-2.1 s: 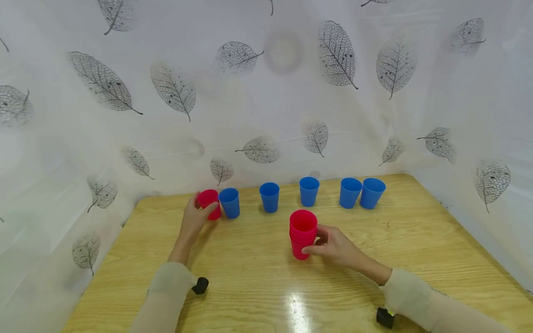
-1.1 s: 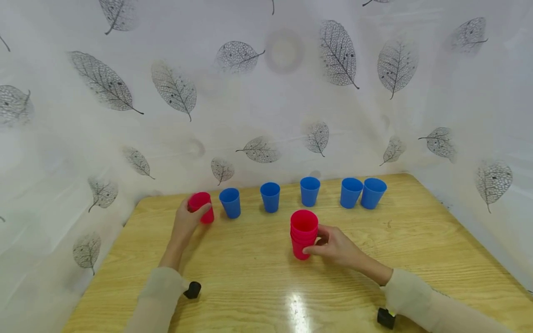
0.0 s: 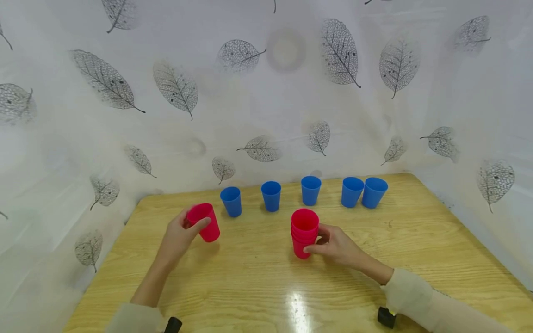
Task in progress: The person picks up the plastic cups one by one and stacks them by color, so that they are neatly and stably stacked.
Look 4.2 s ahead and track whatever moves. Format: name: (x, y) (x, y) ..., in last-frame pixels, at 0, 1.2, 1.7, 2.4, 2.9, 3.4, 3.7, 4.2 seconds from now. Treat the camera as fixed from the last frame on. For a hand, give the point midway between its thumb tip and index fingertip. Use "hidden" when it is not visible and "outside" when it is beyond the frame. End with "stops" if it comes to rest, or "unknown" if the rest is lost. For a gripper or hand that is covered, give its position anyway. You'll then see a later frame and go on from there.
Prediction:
red plastic cup: (204, 222) (245, 216) (265, 205) (289, 195) (298, 198) (302, 202) (304, 205) (304, 209)
left hand: (205, 213) (247, 208) (267, 197) (293, 187) (303, 189) (307, 192) (309, 196) (310, 203)

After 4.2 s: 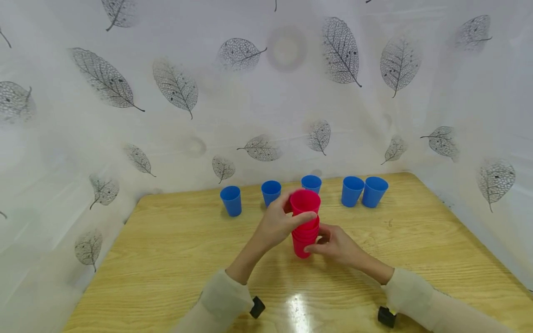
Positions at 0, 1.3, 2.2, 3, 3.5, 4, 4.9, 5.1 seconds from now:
red plastic cup: (305, 208) (305, 216) (314, 216) (329, 214) (342, 211) (357, 208) (405, 196) (412, 191)
stack of red plastic cups: (305, 238) (305, 238) (311, 237) (326, 234) (338, 232) (351, 229) (394, 216) (401, 211)
left hand: (310, 202) (309, 208) (269, 209) (230, 212) (221, 209) (219, 203) (222, 200) (222, 199)
right hand: (303, 241) (304, 241) (311, 237) (323, 234) (336, 232) (349, 228) (392, 216) (399, 212)

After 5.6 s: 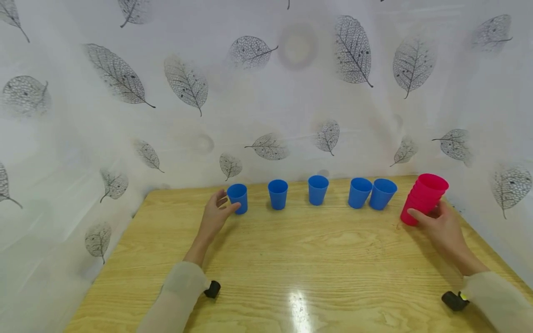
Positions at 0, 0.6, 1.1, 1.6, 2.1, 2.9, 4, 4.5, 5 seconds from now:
blue plastic cup: (238, 199) (238, 199) (238, 199) (239, 198) (240, 200) (245, 220) (259, 242) (265, 247) (269, 252)
left hand: (230, 196) (234, 194) (239, 193) (239, 191) (241, 195) (247, 214) (259, 237) (265, 242) (270, 248)
right hand: (417, 206) (420, 217) (402, 217) (383, 215) (365, 215) (335, 207) (302, 200) (292, 194) (284, 189)

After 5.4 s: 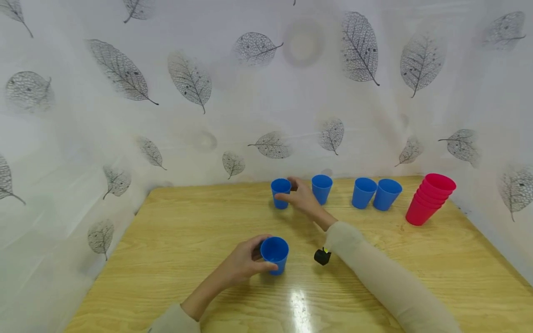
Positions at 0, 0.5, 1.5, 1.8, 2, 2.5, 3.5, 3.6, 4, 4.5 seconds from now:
blue plastic cup: (281, 193) (281, 195) (294, 211) (298, 212) (296, 216) (284, 228) (279, 244) (277, 248) stops
right hand: (282, 186) (279, 187) (293, 205) (298, 206) (295, 209) (283, 220) (281, 230) (282, 229) (305, 217) (332, 203)

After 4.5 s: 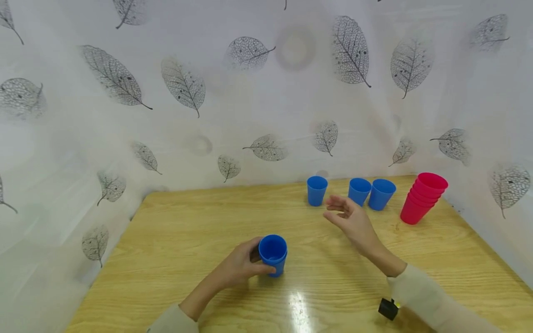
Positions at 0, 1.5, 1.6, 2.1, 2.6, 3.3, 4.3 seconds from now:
blue plastic cup: (316, 191) (316, 191) (316, 191) (316, 191) (316, 195) (315, 204) (285, 219)
right hand: (327, 204) (319, 184) (318, 184) (314, 183) (314, 187) (312, 197) (279, 213)

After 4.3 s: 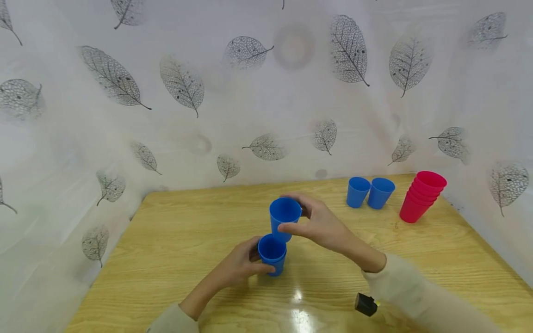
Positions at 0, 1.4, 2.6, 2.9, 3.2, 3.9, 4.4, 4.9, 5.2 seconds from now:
blue plastic cup: (284, 218) (272, 244) stops
blue plastic cup: (357, 191) (357, 191) (357, 191) (357, 191) (357, 191) (357, 191) (353, 188) (351, 185) (349, 184)
right hand: (278, 212) (281, 224) (351, 211) (363, 206) (364, 202) (359, 197) (354, 190) (352, 183) (350, 181)

